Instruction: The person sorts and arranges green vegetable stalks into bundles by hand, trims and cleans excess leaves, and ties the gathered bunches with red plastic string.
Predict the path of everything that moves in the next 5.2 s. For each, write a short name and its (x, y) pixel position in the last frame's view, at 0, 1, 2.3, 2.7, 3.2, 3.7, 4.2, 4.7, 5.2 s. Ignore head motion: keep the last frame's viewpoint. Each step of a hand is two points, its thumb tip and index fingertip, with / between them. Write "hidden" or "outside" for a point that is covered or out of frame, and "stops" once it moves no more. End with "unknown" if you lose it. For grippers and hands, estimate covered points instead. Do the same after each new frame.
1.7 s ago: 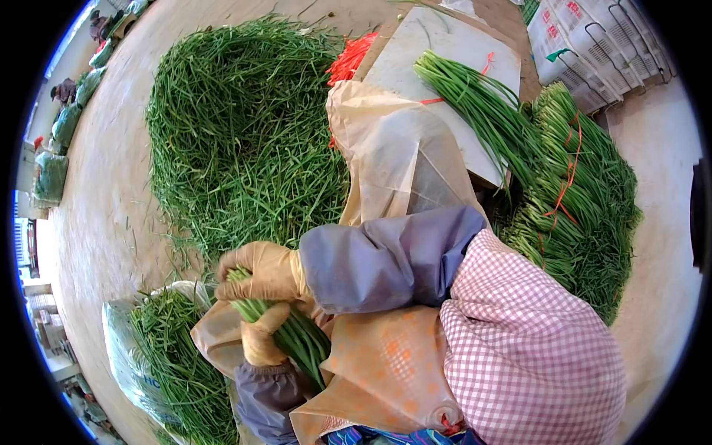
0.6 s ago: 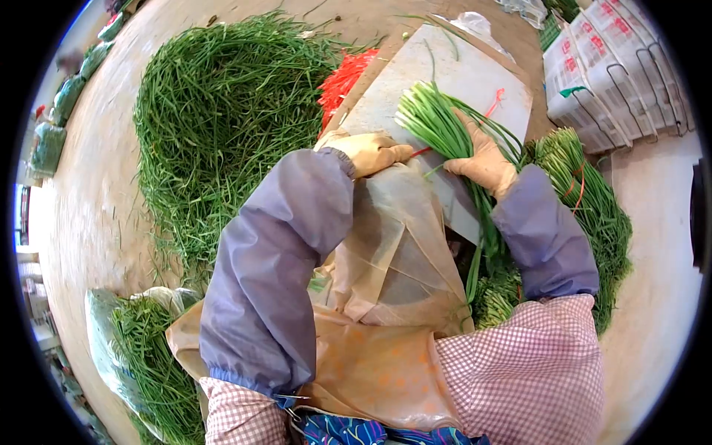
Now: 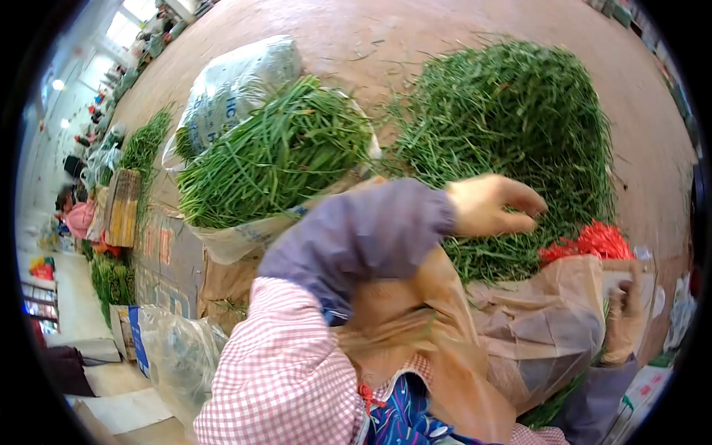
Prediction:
bunch of green stalks: hidden (294, 118) (248, 105) (260, 112) (232, 130) (329, 181) (375, 255) (429, 276) (371, 257)
left hand: (526, 225)/(534, 205) (301, 97)/(297, 101) (251, 86)/(250, 83) (263, 98)/(260, 90) (227, 100)/(236, 94) (260, 132)/(265, 131) (379, 226)/(408, 196) (424, 326)/(443, 291) (359, 306)/(367, 292)
right hand: (608, 297)/(630, 272) (389, 209)/(391, 190) (338, 95)/(338, 90) (233, 88)/(250, 72) (220, 130)/(223, 114) (385, 122)/(387, 114) (455, 171)/(441, 165) (478, 195)/(468, 194) (424, 232)/(430, 211)

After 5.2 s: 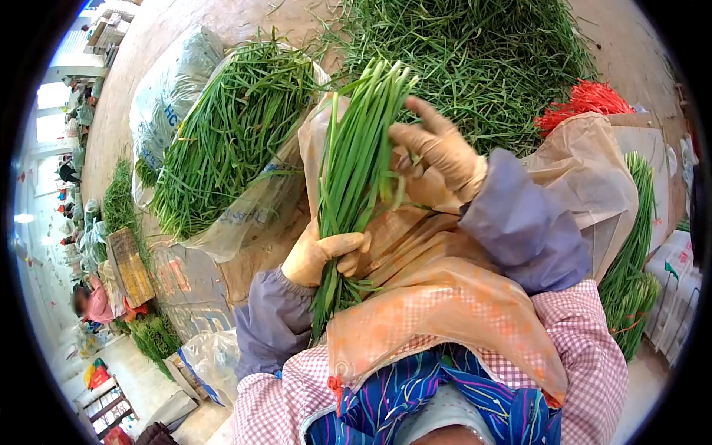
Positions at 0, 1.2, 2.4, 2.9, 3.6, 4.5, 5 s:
bunch of green stalks: (353, 178) (342, 183) (358, 193) (370, 181) (360, 181) (354, 175) (355, 181)
left hand: (362, 238)/(366, 219) (344, 239)/(364, 209) (368, 248)/(369, 222) (381, 251)/(373, 211) (352, 247)/(363, 229) (343, 242)/(360, 225) (348, 247)/(361, 226)
right hand: (398, 122)/(399, 104) (401, 196)/(378, 155) (389, 103)/(387, 102) (358, 216)/(351, 211) (441, 108)/(409, 109) (516, 79)/(497, 84) (545, 89)/(537, 85)

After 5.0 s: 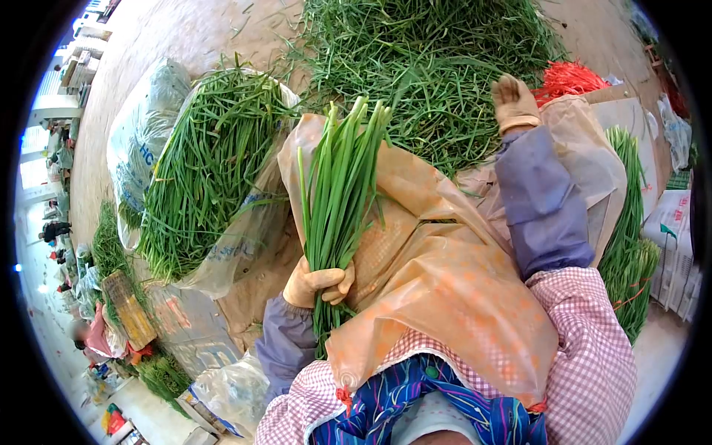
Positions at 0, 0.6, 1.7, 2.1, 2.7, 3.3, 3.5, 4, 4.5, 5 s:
bunch of green stalks: (336, 206) (386, 211) (413, 218) (412, 223) (406, 216) (402, 227) (400, 230) (393, 230) (392, 229) (387, 230)
left hand: (339, 274)/(349, 250) (362, 276)/(350, 212) (440, 233)/(441, 179) (433, 231)/(438, 209) (426, 229)/(431, 206) (416, 219)/(433, 197) (410, 217)/(429, 200) (403, 210)/(415, 191) (395, 213)/(420, 200) (398, 219)/(415, 192)
right hand: (518, 79)/(509, 75) (434, 108)/(390, 117) (437, 142)/(401, 137) (509, 48)/(492, 42) (581, 50)/(572, 41) (443, 82)/(397, 86) (488, 79)/(442, 86) (431, 211)/(433, 216) (511, 85)/(507, 80) (516, 85)/(504, 83)

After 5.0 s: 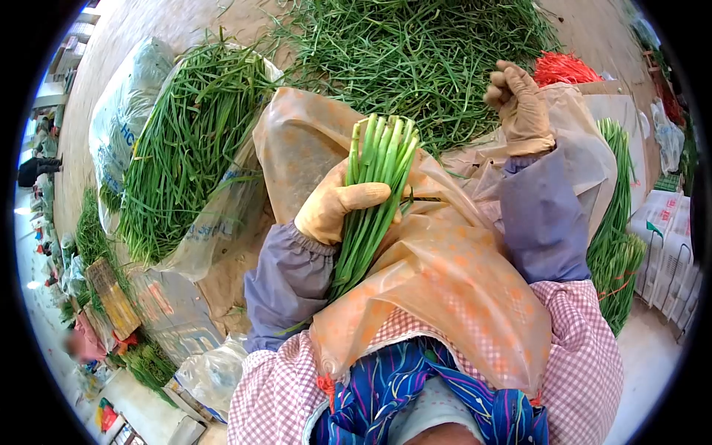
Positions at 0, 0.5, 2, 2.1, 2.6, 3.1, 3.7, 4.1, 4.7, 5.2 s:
bunch of green stalks: (369, 204) (388, 193) (509, 124) (511, 125) (499, 108) (612, 100) (610, 191) hidden hidden hidden
left hand: (382, 191)/(400, 165) (421, 195)/(430, 173) (563, 118)/(543, 51) (555, 124)/(548, 78) (530, 94)/(520, 77) (627, 87)/(621, 69) (595, 183)/(586, 156) (188, 72)/(185, 63) (166, 79)/(171, 94) (175, 85)/(179, 88)
right hand: (510, 64)/(497, 61) (430, 66)/(407, 62) (545, 39)/(533, 30) (531, 49)/(528, 45) (583, 48)/(583, 32) (587, 117)/(624, 84) (627, 175)/(643, 166) (624, 99)/(627, 83) (229, 51)/(227, 50) (191, 61)/(192, 54)

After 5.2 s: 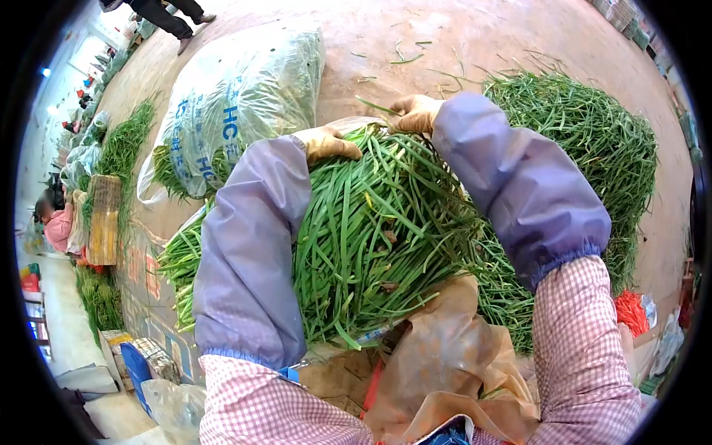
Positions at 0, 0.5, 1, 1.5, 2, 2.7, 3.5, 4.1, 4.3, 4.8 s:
bunch of green stalks: (339, 189) (342, 187) (305, 163) (324, 185) (341, 298) outside (524, 430) outside outside (452, 434)
left hand: (361, 155)/(351, 150) (363, 160)/(350, 134) (315, 121)/(318, 100) (330, 151)/(299, 119) (292, 214)/(358, 217) outside/(570, 417) outside outside/(465, 435) outside outside/(447, 443)
right hand: (389, 131)/(387, 115) (385, 136)/(393, 134) (417, 107)/(414, 104) (284, 117)/(302, 81) (384, 218)/(383, 115) (647, 372)/(640, 361) (607, 364)/(592, 333) (530, 418)/(520, 407) (566, 410)/(548, 421) (583, 357)/(585, 329)

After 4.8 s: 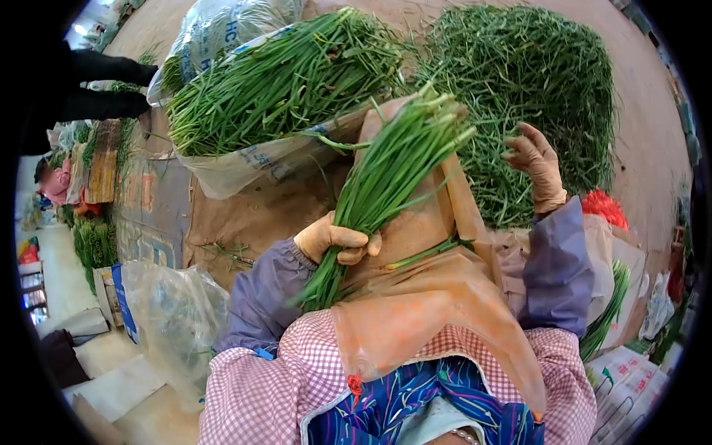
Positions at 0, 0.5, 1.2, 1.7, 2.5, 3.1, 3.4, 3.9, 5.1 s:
bunch of green stalks: (378, 184) (386, 186) (399, 183) (400, 183) (404, 201) (411, 182) (411, 189) stops
left hand: (361, 242)/(382, 218) (368, 247)/(386, 224) (384, 249)/(393, 229) (382, 249)/(394, 231) (386, 253)/(388, 217) (353, 211)/(374, 151) (352, 225)/(382, 165) (354, 228)/(381, 168) (346, 235)/(373, 175)
right hand: (520, 139)/(519, 127) (528, 140)/(520, 143) (471, 128)/(479, 126) (483, 126)/(484, 129) (516, 116)/(515, 118) (482, 117)/(469, 111) (574, 122)/(569, 111) (548, 171)/(527, 171) (540, 148)/(558, 127)

